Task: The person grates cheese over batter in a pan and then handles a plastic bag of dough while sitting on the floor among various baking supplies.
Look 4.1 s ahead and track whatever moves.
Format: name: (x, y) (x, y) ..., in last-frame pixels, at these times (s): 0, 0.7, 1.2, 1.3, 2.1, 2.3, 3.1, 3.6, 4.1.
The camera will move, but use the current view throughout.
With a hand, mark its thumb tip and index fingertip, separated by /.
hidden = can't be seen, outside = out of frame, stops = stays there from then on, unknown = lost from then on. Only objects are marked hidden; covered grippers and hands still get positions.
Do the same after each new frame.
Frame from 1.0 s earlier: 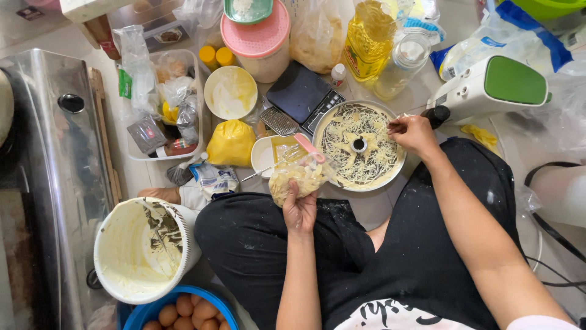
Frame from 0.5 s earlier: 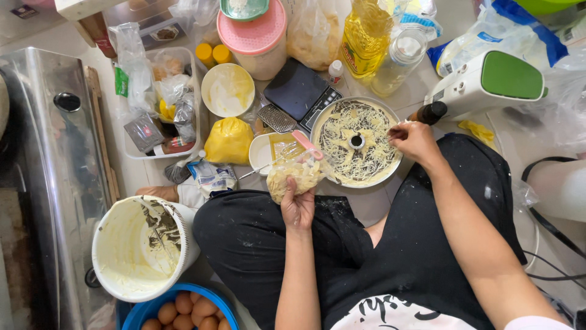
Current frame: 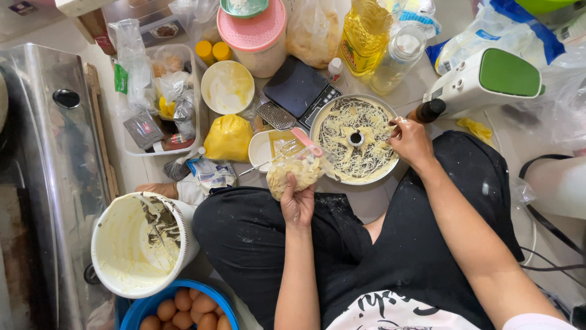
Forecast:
right hand: (391, 140)/(389, 125) (328, 164)/(320, 137) (347, 136)/(351, 105) (352, 124)/(360, 97) (332, 124)/(337, 98) (323, 157)/(318, 146) (336, 138)/(338, 106) (336, 148)/(330, 135) (341, 156)/(331, 141)

